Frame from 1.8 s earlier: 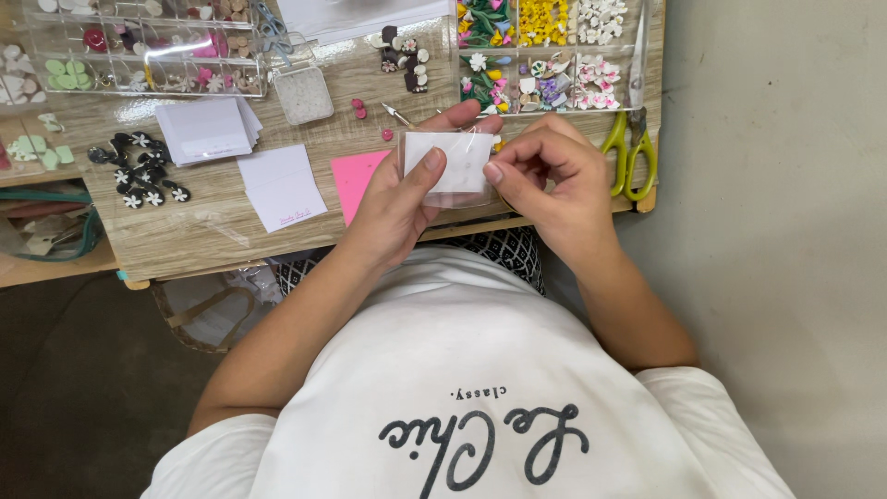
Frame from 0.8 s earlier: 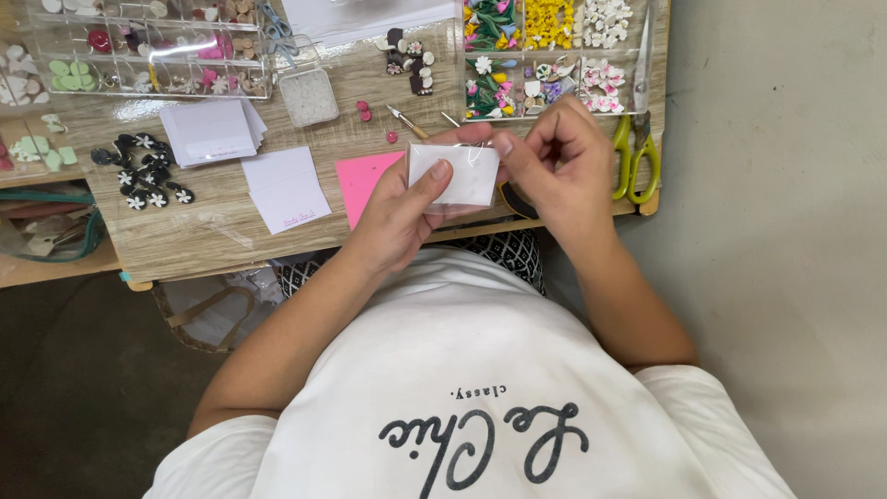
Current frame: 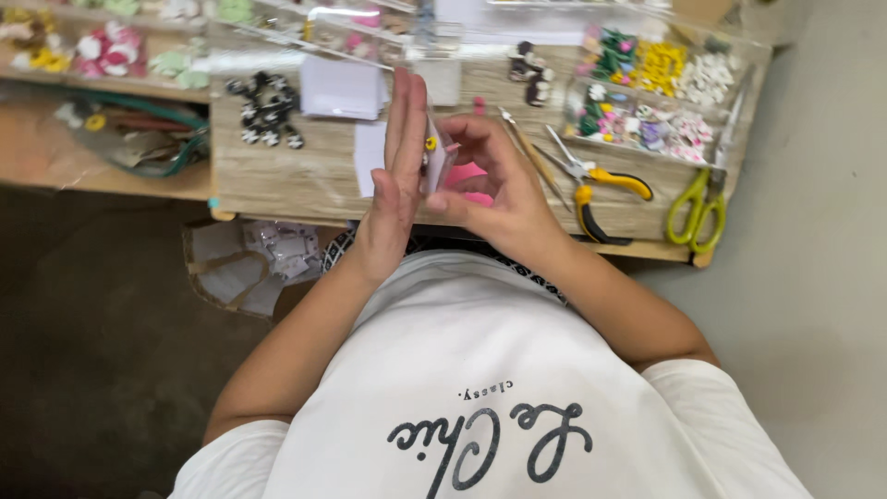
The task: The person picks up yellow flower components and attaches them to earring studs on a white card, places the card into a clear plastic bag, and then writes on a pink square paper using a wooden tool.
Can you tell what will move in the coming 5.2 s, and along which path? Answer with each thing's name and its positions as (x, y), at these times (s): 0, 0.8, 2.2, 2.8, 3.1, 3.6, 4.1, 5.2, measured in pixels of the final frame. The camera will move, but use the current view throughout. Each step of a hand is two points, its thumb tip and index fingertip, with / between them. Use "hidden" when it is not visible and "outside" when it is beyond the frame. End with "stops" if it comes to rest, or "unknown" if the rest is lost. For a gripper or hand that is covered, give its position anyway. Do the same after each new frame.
white earring card in clear plastic bag: (435, 155) (138, 299) hidden hidden hidden hidden hidden hidden
left hand: (379, 177)/(416, 82) (119, 323)/(115, 295) (103, 244)/(88, 223) (103, 101)/(101, 86) outside outside outside outside
right hand: (431, 202)/(443, 129) (140, 283)/(126, 256) (147, 233)/(130, 218) (151, 86)/(141, 75) outside outside outside outside

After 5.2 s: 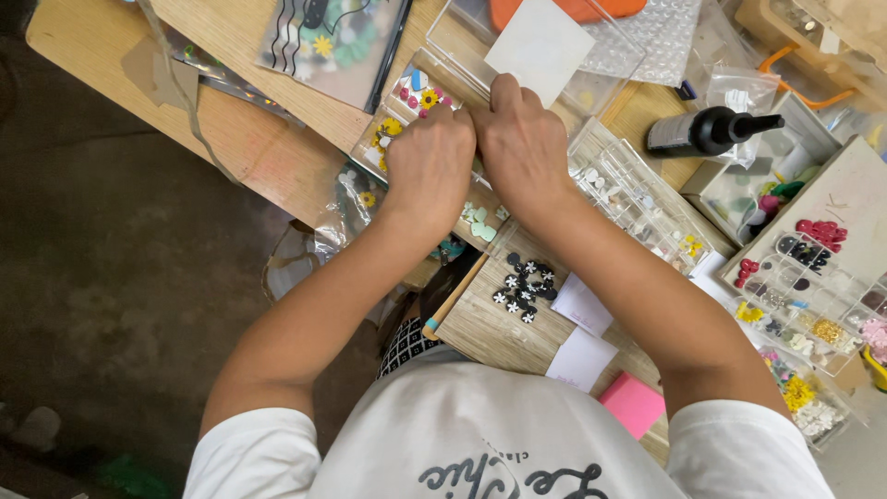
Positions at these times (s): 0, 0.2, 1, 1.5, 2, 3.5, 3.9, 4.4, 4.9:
bunch of pale green earring pieces: hidden hidden (408, 202) (416, 245) (417, 263) hidden hidden hidden hidden
left hand: (444, 135)/(454, 144) (452, 130)/(453, 141) (427, 161)/(447, 170) (430, 204)/(451, 232) (435, 224)/(448, 250) (584, 344)/(606, 356) (678, 393)/(656, 409) (721, 393)/(730, 386) (720, 397)/(741, 391)
right hand: (485, 119)/(486, 129) (480, 120)/(488, 111) (482, 142)/(488, 152) (481, 128)/(486, 135) (479, 126)/(488, 156) (619, 434)/(605, 415) (749, 456)/(746, 451) (793, 453)/(787, 446) (779, 441)/(774, 433)

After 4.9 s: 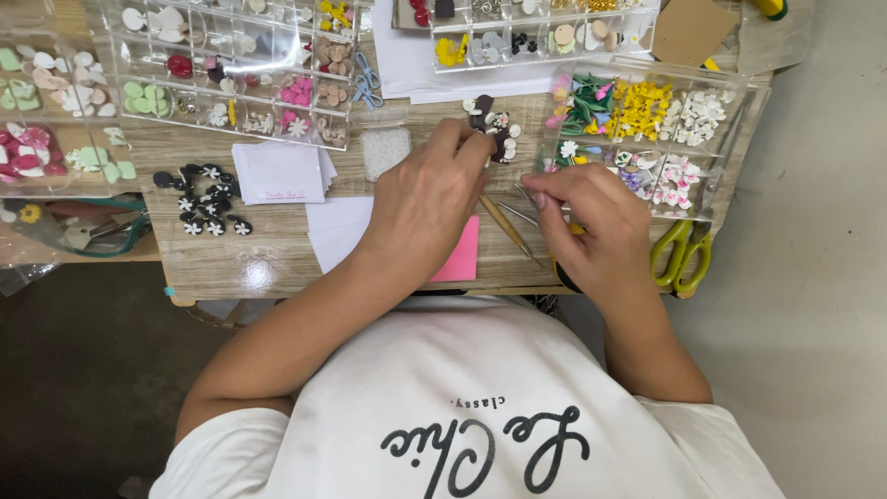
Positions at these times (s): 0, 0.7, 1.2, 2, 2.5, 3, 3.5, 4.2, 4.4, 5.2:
small white earring card: (340, 249) (349, 252) (353, 243) (350, 242) (365, 258) (446, 260) (435, 250) stops
wooden needle tool: (504, 225) (504, 225) (504, 225) (504, 225) (504, 225) (499, 222) (555, 234) (489, 250) (482, 243) (518, 239)
left hand: (475, 178)/(486, 155) (319, 262)/(313, 244) (328, 278)/(304, 236) (328, 283)/(303, 232) (327, 278)/(326, 273) (410, 265)/(410, 250) (401, 259)/(396, 243) (397, 285)/(392, 255) (397, 284)/(390, 254) (400, 287)/(403, 255)
right hand: (541, 189)/(525, 184) (385, 249)/(382, 248) (368, 259)/(351, 221) (374, 263)/(356, 227) (366, 273)/(368, 261) (513, 256)/(527, 245) (550, 268)/(563, 263) (448, 263)/(428, 263) (440, 255)/(429, 258) (480, 249)/(461, 253)

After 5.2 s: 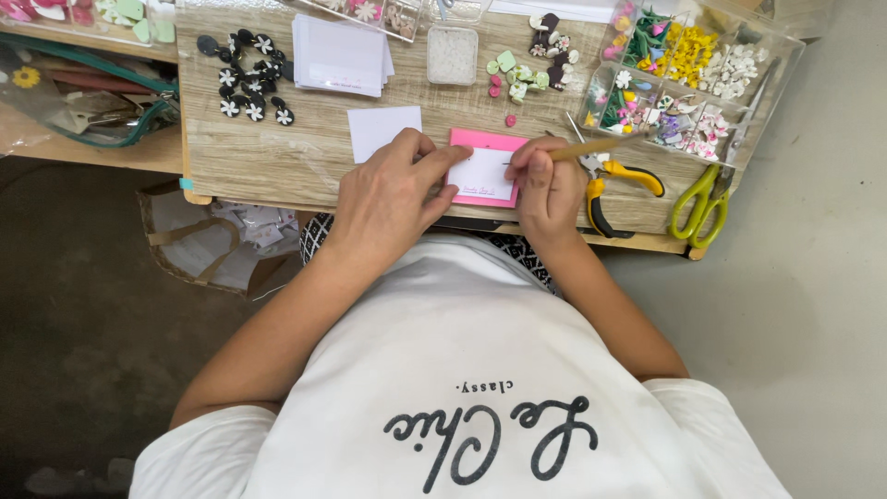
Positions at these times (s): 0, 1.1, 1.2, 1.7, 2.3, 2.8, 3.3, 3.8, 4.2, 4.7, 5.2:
small white earring card: (481, 173) (482, 176) (481, 176) (483, 178) (485, 179) (399, 168) (340, 172) hidden hidden hidden hidden
wooden needle tool: (579, 148) (621, 151) (618, 147) (618, 135) (624, 141) (599, 140) (536, 132) (505, 128) stops
left hand: (451, 192)/(460, 158) (456, 194)/(460, 161) (456, 194)/(462, 149) (456, 194)/(460, 156) (453, 193)/(455, 153) (372, 173)/(375, 146) (346, 155)/(320, 126) (389, 164)/(331, 123) stops
right hand: (543, 152)/(513, 166) (576, 155)/(542, 161) (577, 151)/(543, 156) (575, 139)/(541, 148) (578, 142)/(546, 151) (558, 139)/(528, 151) (508, 137)/(485, 143) (483, 136)/(466, 146) (482, 140)/(465, 149) (479, 140)/(462, 149) (477, 137)/(459, 155)

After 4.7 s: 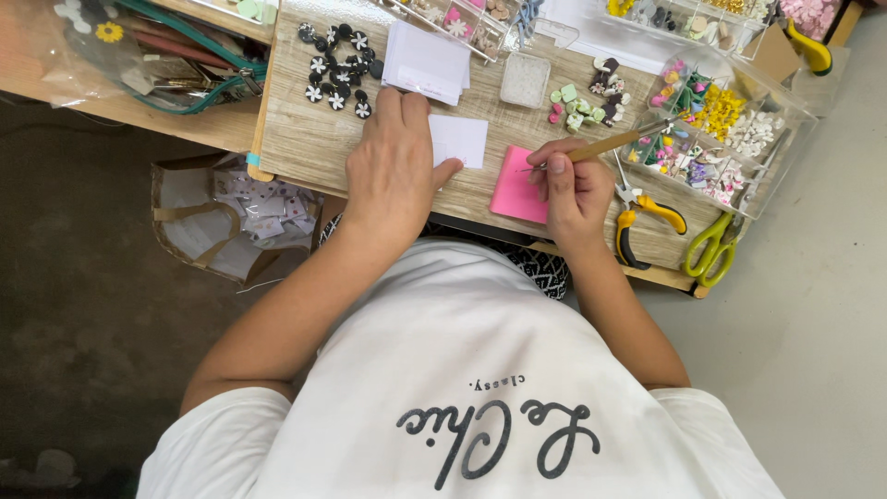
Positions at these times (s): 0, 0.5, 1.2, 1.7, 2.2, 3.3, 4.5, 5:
small white earring card: (456, 141) (456, 141) (456, 141) (456, 141) (456, 141) (459, 147) (536, 187) (538, 185)
wooden needle tool: (599, 147) (598, 148) (599, 150) (599, 150) (573, 181) (518, 183) (646, 202) (605, 167)
left hand: (455, 168)/(419, 112) (453, 166)/(419, 117) (456, 168)/(420, 113) (456, 167)/(435, 118) (456, 168)/(443, 115) (454, 171)/(444, 114) (523, 174)/(516, 164) (518, 188)/(527, 159)
right hand: (558, 155)/(533, 163) (555, 153)/(529, 168) (559, 158)/(533, 170) (561, 159)/(539, 178) (529, 153)/(525, 147) (485, 145)/(481, 127) (641, 169)/(572, 179) (561, 136)/(555, 174)

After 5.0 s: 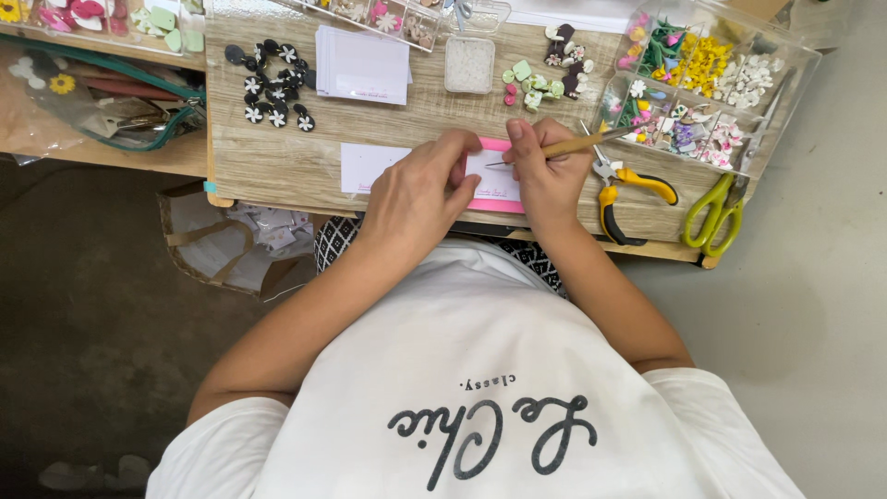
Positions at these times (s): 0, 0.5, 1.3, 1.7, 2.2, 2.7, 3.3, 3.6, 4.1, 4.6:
small white earring card: (493, 176) (490, 178) (496, 176) (496, 176) (437, 165) (390, 173) stops
wooden needle tool: (567, 146) (551, 150) (588, 175) (579, 177) (596, 177) (505, 179) (480, 173) (471, 133) (481, 117) (471, 117)
left hand: (473, 182)/(475, 151) (474, 191)/(480, 157) (475, 189)/(479, 152) (476, 190)/(480, 154) (427, 181)/(419, 150) (373, 183)/(352, 143) (376, 196)/(353, 142) (374, 185)/(354, 146) (378, 175)/(375, 160) (374, 174)/(371, 160)
right hand: (513, 120)/(517, 160) (504, 119)/(498, 160) (563, 134)/(532, 171) (551, 142)/(526, 178) (588, 145)/(535, 161) (474, 133)/(454, 109) (438, 145)/(451, 138) (469, 137)/(471, 130) (483, 130)/(486, 114) (478, 132)/(481, 116)

